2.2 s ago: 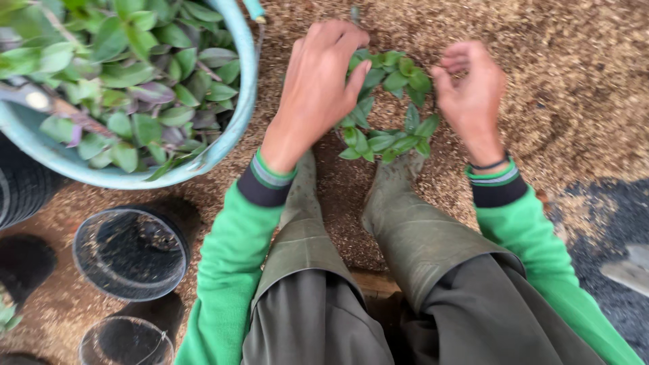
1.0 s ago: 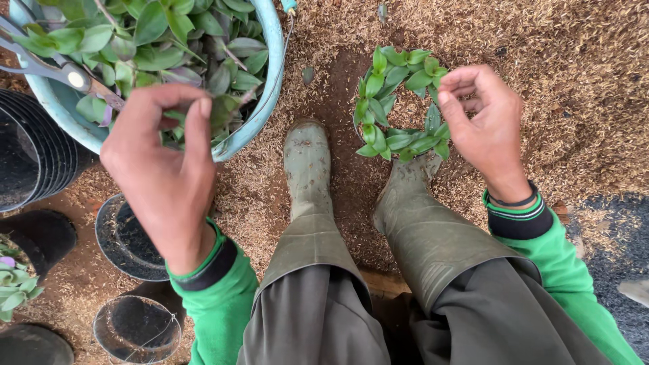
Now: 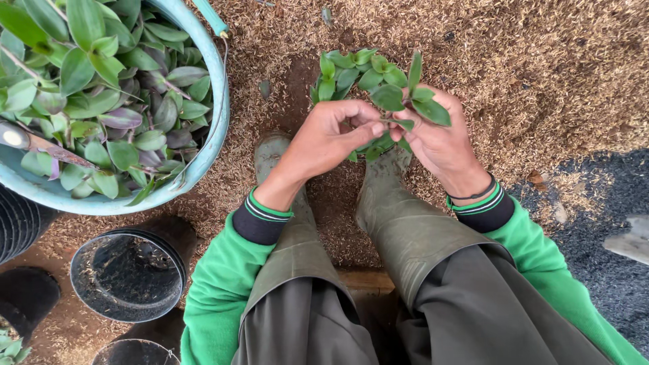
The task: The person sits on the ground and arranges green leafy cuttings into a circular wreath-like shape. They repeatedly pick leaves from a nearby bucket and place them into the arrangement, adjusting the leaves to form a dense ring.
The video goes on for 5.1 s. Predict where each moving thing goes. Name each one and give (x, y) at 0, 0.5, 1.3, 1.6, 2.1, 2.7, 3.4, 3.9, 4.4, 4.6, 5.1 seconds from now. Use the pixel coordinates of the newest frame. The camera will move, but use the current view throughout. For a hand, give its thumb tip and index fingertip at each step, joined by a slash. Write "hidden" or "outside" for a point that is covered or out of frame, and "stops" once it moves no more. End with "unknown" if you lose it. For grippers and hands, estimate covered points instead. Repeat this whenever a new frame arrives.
green leafy cutting: (408, 99) (470, 79) (440, 60) (430, 71) (396, 71) (368, 68) (356, 65) (354, 70) hidden hidden hidden
green leafy cutting: hidden hidden hidden hidden hidden hidden hidden hidden (296, 103) (355, 98) (424, 73)
left hand: (377, 127)/(382, 124) (313, 65)/(315, 58) (310, 91)/(307, 78) (370, 74)/(362, 62) (364, 62)/(352, 53) (349, 55)/(351, 50) (327, 62)/(325, 48) (154, 104)/(171, 87) (281, 109)/(269, 93) (346, 106)/(340, 94) (300, 59)/(308, 57)
right hand: (402, 111)/(400, 96) (456, 80)/(465, 66) (429, 56)/(436, 48) (420, 63)/(427, 56) (399, 68)/(399, 58) (379, 68)/(383, 53) (375, 76)/(382, 48) (403, 62)/(406, 49) (359, 122)/(350, 75) (364, 114)/(372, 66) (438, 76)/(445, 56)

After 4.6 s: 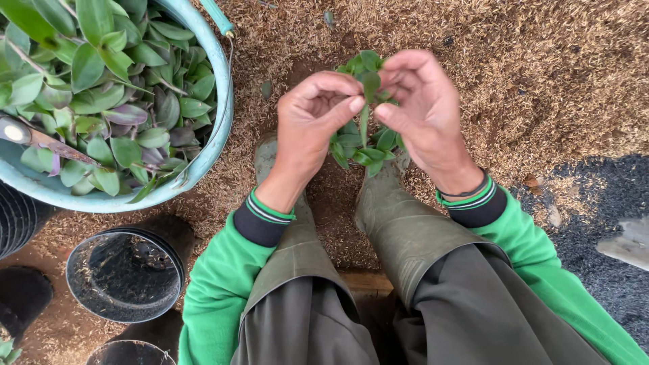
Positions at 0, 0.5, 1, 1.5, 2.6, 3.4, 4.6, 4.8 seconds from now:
green leafy cutting: (369, 95) (435, 75) (418, 60) (389, 61) hidden hidden hidden hidden
green leafy cutting: hidden hidden hidden hidden hidden (169, 57) (391, 79) (382, 76)
left hand: (359, 103)/(354, 91) (311, 58)/(319, 56) (316, 104)/(318, 103) (356, 54)/(353, 47) (249, 110)/(249, 99) (177, 90)/(176, 82) (330, 73)/(329, 64) (327, 72)/(326, 63)
right hand: (377, 110)/(387, 64) (449, 78)/(456, 58) (435, 57)/(431, 50) (402, 53)/(402, 41) (417, 55)/(424, 43) (411, 64)/(419, 54) (394, 89)/(403, 64) (390, 89)/(391, 68)

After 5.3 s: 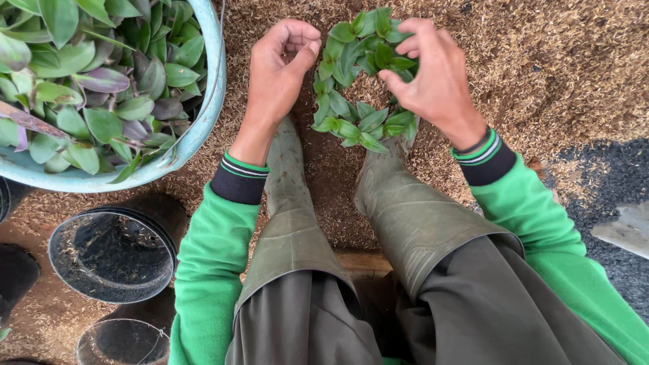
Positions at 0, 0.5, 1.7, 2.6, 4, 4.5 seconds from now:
pot with ring of green cuttings: (367, 84) (371, 84) (334, 68) stops
green leafy cutting: hidden hidden hidden (382, 81) (343, 38) (329, 32)
left hand: (315, 48)/(315, 40) (323, 52)/(326, 49) (43, 10)/(31, 22) (366, 106)/(376, 106) (323, 55)/(318, 45) (303, 38)/(288, 13)
right hand: (391, 72)/(404, 33) (448, 71)/(441, 66) (420, 5)/outside (389, 72)/(384, 59) (354, 45)/(361, 31) (346, 42)/(346, 14)

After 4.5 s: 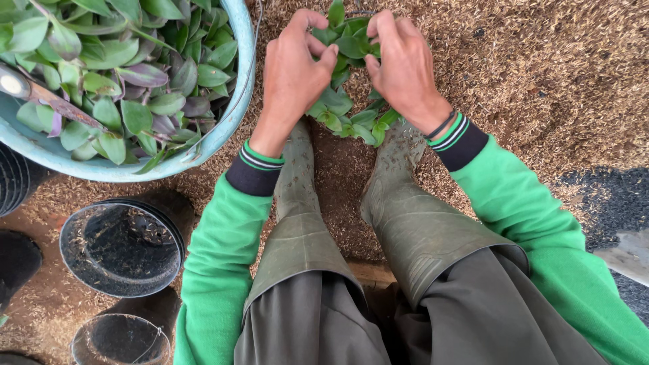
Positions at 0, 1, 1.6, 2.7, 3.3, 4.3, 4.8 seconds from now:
pot with ring of green cuttings: (357, 81) (357, 81) (357, 81) (357, 81) (363, 78) (375, 89) (372, 91)
green leafy cutting: hidden hidden hidden (450, 89) (461, 66) (436, 60) (406, 60)
left hand: (332, 46)/(321, 22) (114, 32)/(109, 20) (105, 9)/outside (400, 121)/(396, 122) (302, 80)/(297, 70) (322, 116)/(328, 114) (375, 67)/(368, 54)
right hand: (371, 53)/(375, 26) (379, 51)/(383, 40) (424, 39)/(433, 22) (432, 89)/(469, 60) (444, 67)/(466, 43) (426, 63)/(439, 34) (409, 66)/(412, 42)

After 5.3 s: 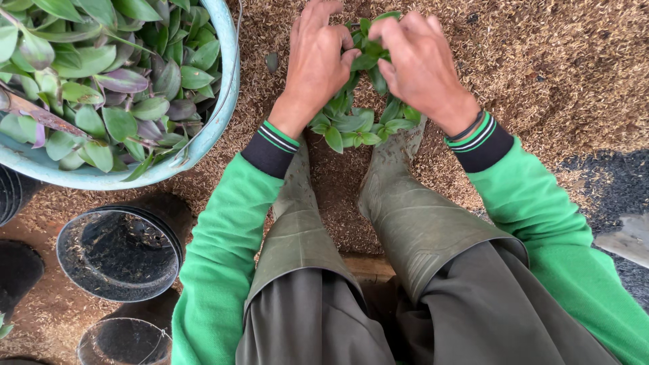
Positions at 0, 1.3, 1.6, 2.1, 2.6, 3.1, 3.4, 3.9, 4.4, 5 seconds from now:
green leafy cutting: hidden hidden hidden hidden hidden (396, 94) (397, 102) (450, 79) (450, 64) (407, 62)
left hand: (353, 55)/(343, 52) (278, 66)/(277, 54) unknown
right hand: (382, 61)/(375, 40) (391, 52)/(396, 29) (406, 47)/(412, 28) (410, 50)/(414, 33) (388, 62)/(392, 46) (413, 92)/(408, 65) (403, 118)/(402, 75) (443, 90)/(465, 52) (444, 74)/(471, 40) (413, 75)/(428, 36)

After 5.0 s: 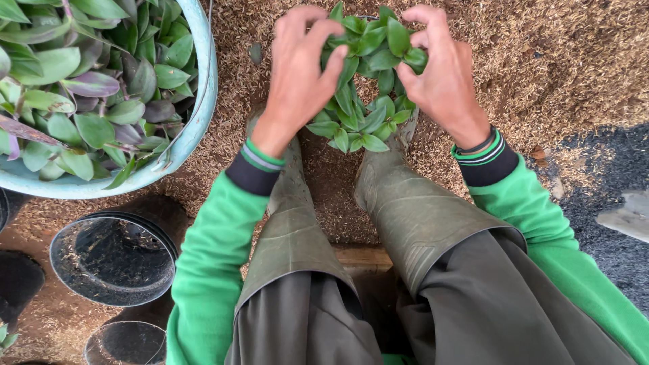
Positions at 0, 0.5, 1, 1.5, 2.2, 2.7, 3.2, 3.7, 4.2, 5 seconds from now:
pot with ring of green cuttings: (363, 85) (363, 85) (363, 85) (363, 85) (363, 85) (363, 85) (363, 85) (348, 66) (334, 56) (334, 56)
green leafy cutting: (393, 47) (384, 55) (371, 52) (370, 45) (369, 41) (367, 43) (371, 52) hidden hidden hidden
left hand: (338, 53)/(334, 35) (346, 46)/(344, 39) (357, 47)/(352, 39) (354, 53)/(348, 48) (351, 51)/(349, 37) (354, 41)/(354, 36) (339, 35)/(332, 6) (279, 68)/(296, 72) (185, 123)/(173, 105) (333, 97)/(334, 85)
right hand: (402, 61)/(414, 17) (389, 71)/(400, 27) (379, 68)/(381, 27) (381, 61)/(392, 22) (380, 59)/(385, 32) (377, 61)/(381, 41) (426, 56)/(441, 40) (436, 35)/(407, 29) (439, 37)/(453, 23) (338, 142)/(340, 68)

